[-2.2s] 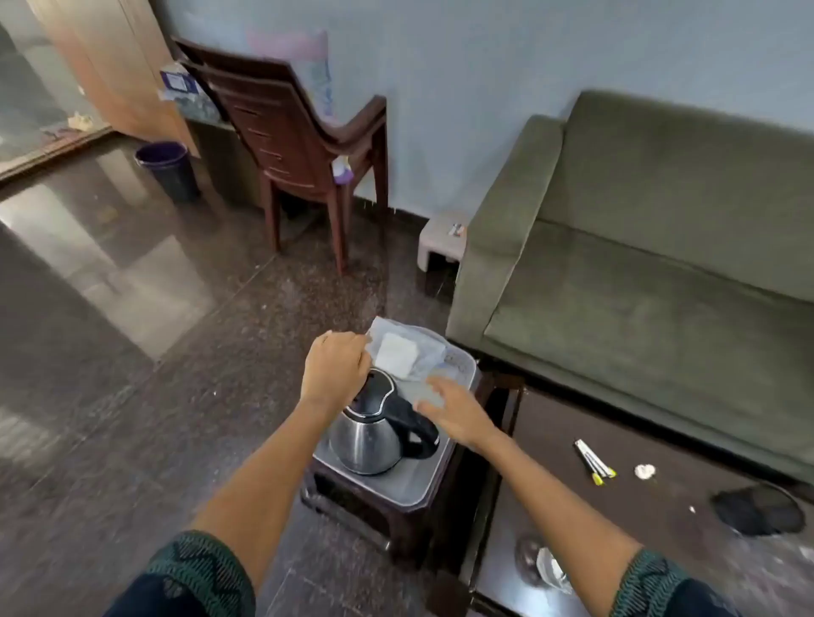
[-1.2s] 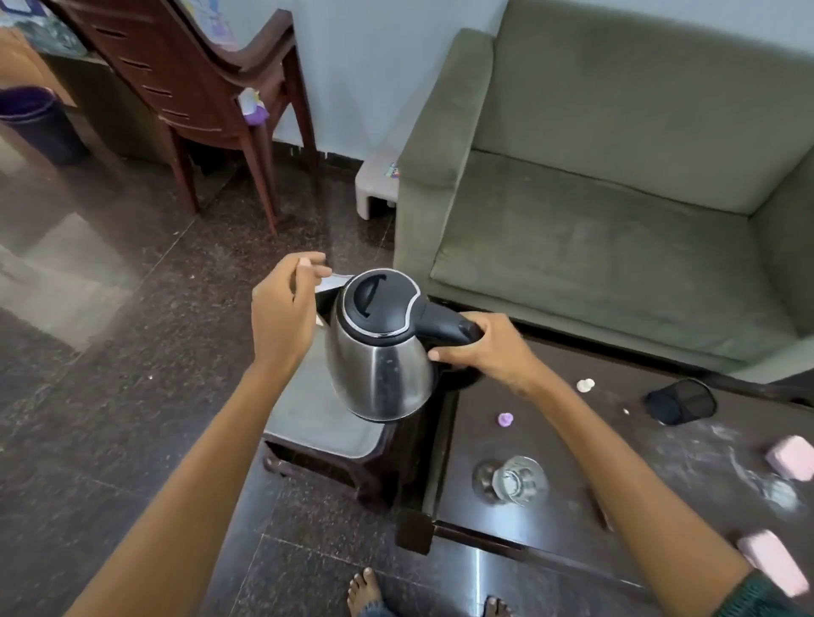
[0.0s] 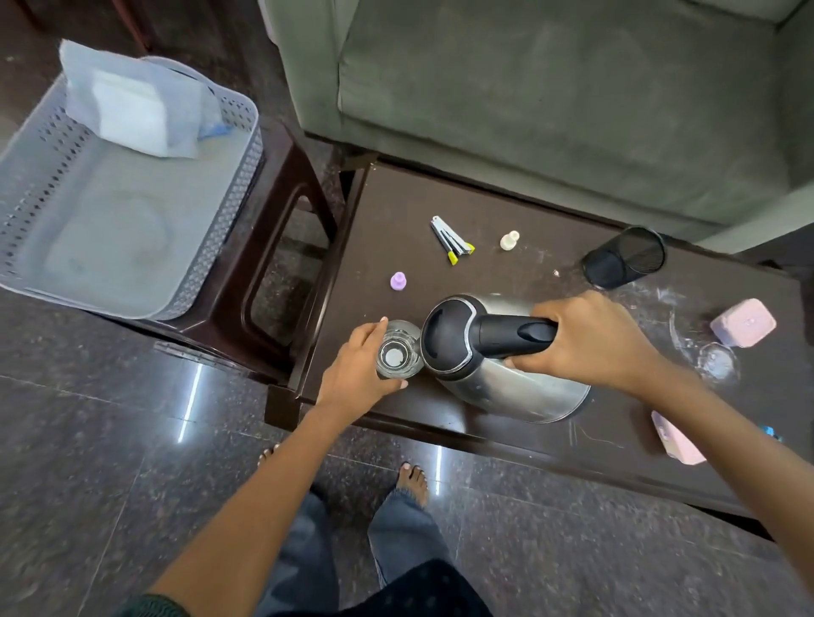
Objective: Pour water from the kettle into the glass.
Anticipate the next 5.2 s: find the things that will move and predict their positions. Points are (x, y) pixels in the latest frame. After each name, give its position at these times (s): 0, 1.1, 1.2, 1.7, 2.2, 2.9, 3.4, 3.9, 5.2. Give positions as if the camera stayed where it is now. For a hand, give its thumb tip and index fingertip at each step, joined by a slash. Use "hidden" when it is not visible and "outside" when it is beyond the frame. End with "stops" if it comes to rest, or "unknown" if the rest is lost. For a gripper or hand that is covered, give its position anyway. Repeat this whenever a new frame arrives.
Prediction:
steel electric kettle: (502, 359) (509, 343) (510, 345) (514, 346) (521, 348) (523, 350) stops
right hand: (503, 358)/(552, 348) (494, 338)/(540, 328) (494, 339)/(542, 326) (499, 340)/(543, 324) (503, 342)/(553, 328) (506, 345)/(548, 329) (508, 346)/(547, 327) (508, 348)/(553, 331) (510, 349)/(549, 324)

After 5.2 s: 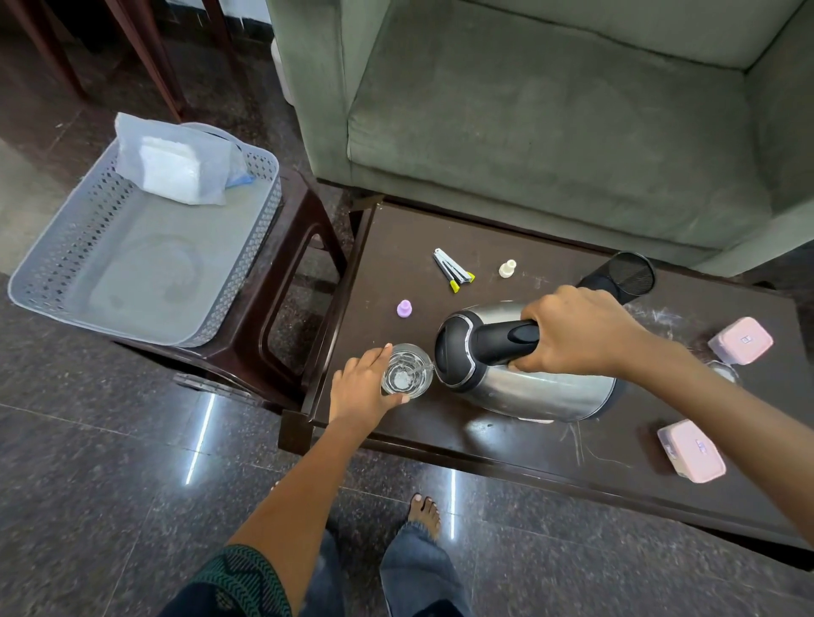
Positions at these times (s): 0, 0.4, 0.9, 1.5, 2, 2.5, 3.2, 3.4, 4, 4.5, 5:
right hand: (505, 360)/(539, 337) (500, 365)/(534, 342) (501, 365)/(541, 341) (501, 360)/(534, 336) (500, 360)/(530, 333) (501, 355)/(527, 330) (500, 352)/(523, 323) stops

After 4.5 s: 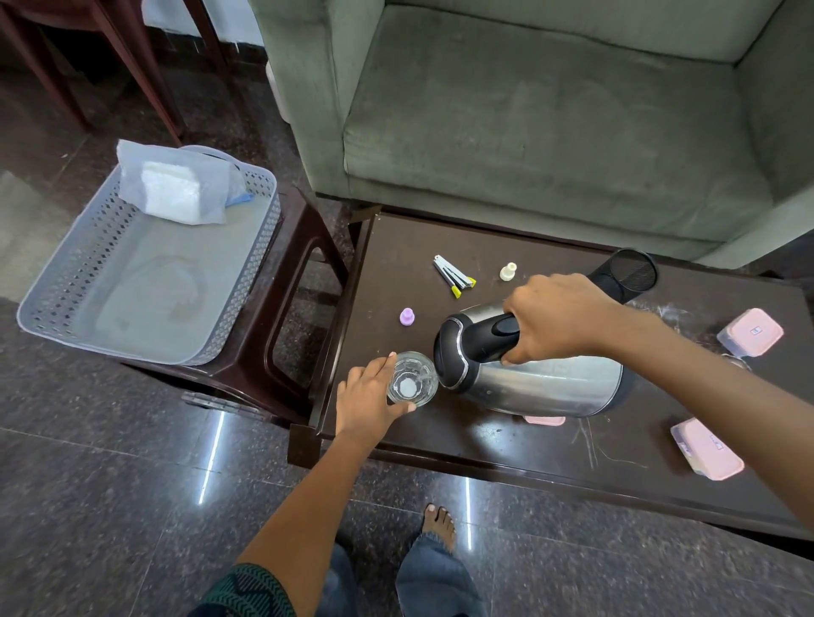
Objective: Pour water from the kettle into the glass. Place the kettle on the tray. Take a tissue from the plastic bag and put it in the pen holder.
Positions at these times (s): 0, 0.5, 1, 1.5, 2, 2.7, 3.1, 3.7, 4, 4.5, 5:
steel electric kettle: (519, 363) (521, 363) (521, 365) (524, 362) (497, 341) (143, 229) (158, 279) (180, 297) stops
clear zip bag with blue seal: (177, 184) (177, 184) (177, 184) (177, 184) (177, 184) (177, 184) (177, 184) (177, 184) (180, 178) (291, 122) (504, 269)
left hand: (413, 398)/(391, 348) (413, 398)/(391, 348) (415, 397)/(391, 347) (415, 398)/(392, 346) (380, 316)/(373, 303) outside (7, 194)/(29, 198) (31, 205)/(19, 194) (23, 199)/(23, 193) (221, 98)/(183, 76) (497, 255)/(501, 261)
right hand: (497, 353)/(522, 324) (502, 353)/(524, 325) (501, 354)/(526, 325) (518, 353)/(556, 327) (533, 332)/(573, 316) (61, 196)/(111, 187) (102, 259)/(128, 248) (194, 166)/(203, 151) (195, 156)/(199, 153) (305, 129)/(317, 137) (535, 262)/(530, 259)

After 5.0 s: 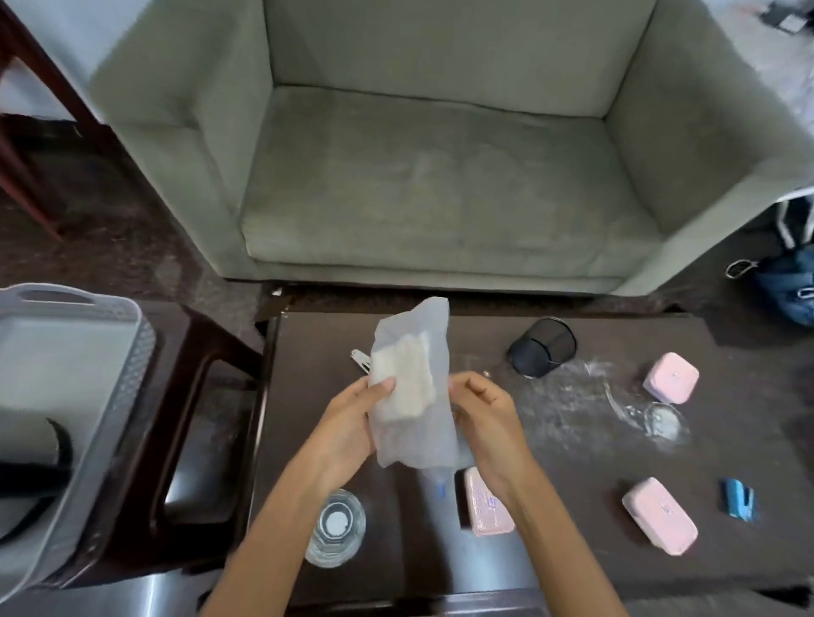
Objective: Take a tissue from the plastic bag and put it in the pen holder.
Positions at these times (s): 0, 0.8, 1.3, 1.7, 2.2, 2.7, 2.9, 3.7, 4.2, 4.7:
clear zip bag with blue seal: (413, 384) (423, 424) (405, 432) (417, 433) (418, 437) (401, 430) (398, 431) (371, 435) stops
white tissue: hidden hidden hidden hidden hidden hidden (431, 428) (451, 430) (512, 427) (527, 424)
left hand: (398, 381)/(409, 375) (367, 416)/(349, 394) (462, 433)/(455, 433) (393, 416)/(396, 418) (404, 418)/(404, 422) (401, 410)/(401, 416) (405, 411)/(403, 415) (394, 446)/(376, 419) (480, 433)/(497, 410) (508, 435)/(511, 430)
right hand: (440, 384)/(432, 387) (477, 409)/(495, 409) (458, 419)/(448, 413) (467, 430)/(463, 419) (407, 423)/(409, 426) (416, 417)/(419, 426) (453, 416)/(456, 424) (469, 422)/(471, 423) (531, 430)/(543, 433) (563, 423)/(544, 431)

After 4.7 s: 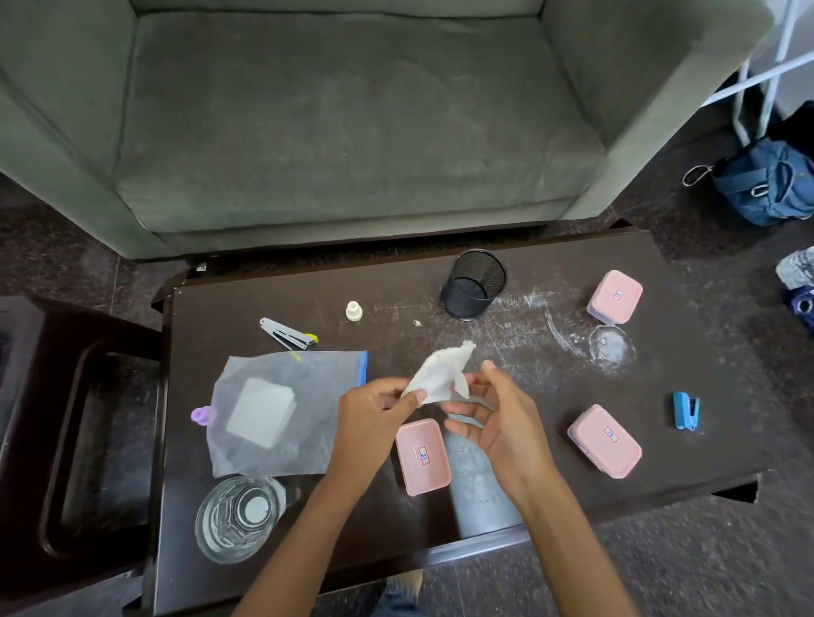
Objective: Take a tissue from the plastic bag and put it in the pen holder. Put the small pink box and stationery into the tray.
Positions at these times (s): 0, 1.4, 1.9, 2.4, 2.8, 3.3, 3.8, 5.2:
clear drinking glass: (240, 516) (240, 516) (240, 516) (240, 516) (240, 516) (240, 516) (240, 516) (361, 417)
white tissue: (440, 374) (429, 379) (431, 382) (441, 376) (478, 298) (497, 265) (484, 261) (480, 275)
left hand: (421, 390)/(424, 383) (414, 369)/(421, 367) (380, 371)/(391, 369) (383, 371)/(394, 374) (382, 342)/(393, 331) (401, 331)/(413, 320) (384, 343)/(397, 330) (372, 454)/(343, 371)
right hand: (478, 367)/(457, 380) (445, 382)/(439, 381) (481, 370)/(484, 378) (474, 387)/(473, 373) (540, 313)/(533, 302) (549, 242)/(525, 244) (507, 267)/(513, 242) (412, 440)/(475, 405)

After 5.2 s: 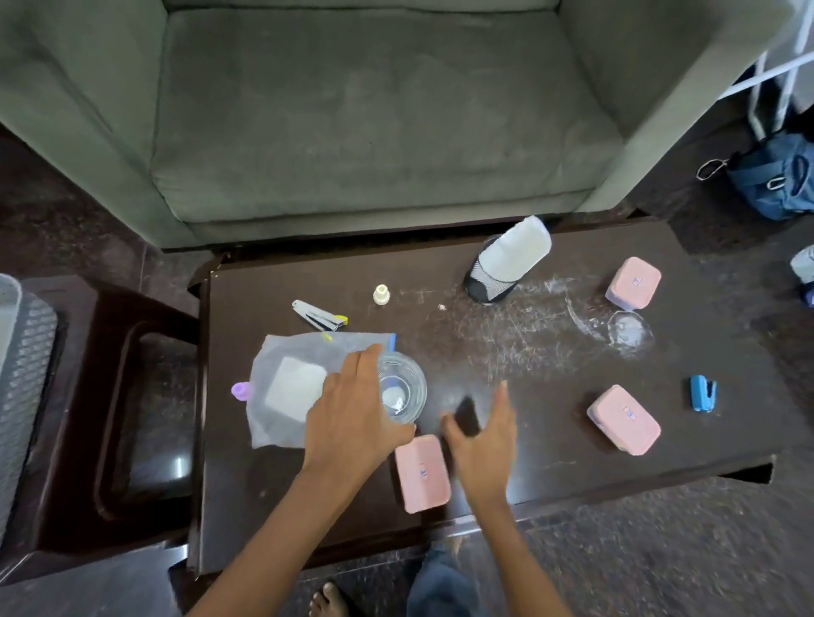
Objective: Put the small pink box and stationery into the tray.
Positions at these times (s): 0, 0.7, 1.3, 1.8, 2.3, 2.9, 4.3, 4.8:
clear drinking glass: (398, 388) (462, 327) stops
white tissue: (513, 253) (524, 245) (534, 295) (525, 302) (523, 306) (523, 306) (523, 306) hidden
black mesh pen holder: (493, 276) (508, 269) (523, 316) (516, 319) (511, 322) (511, 322) hidden hidden
pink lidded box: (422, 473) (422, 473) (422, 473) (422, 473) (422, 473) (431, 461) outside outside
pink lidded box: (623, 420) (623, 420) (623, 420) (623, 420) (623, 420) (623, 420) outside outside
left hand: (411, 420)/(381, 344) (476, 347)/(457, 287) (480, 344)/(459, 283) (480, 343)/(456, 278) (475, 353)/(429, 287) (436, 538)/(416, 444) outside outside
right hand: (441, 413)/(501, 381) (483, 281)/(523, 257) (492, 331)/(536, 295) (488, 331)/(536, 294) (505, 354)/(564, 309) (506, 452)/(521, 410) (14, 330)/outside outside

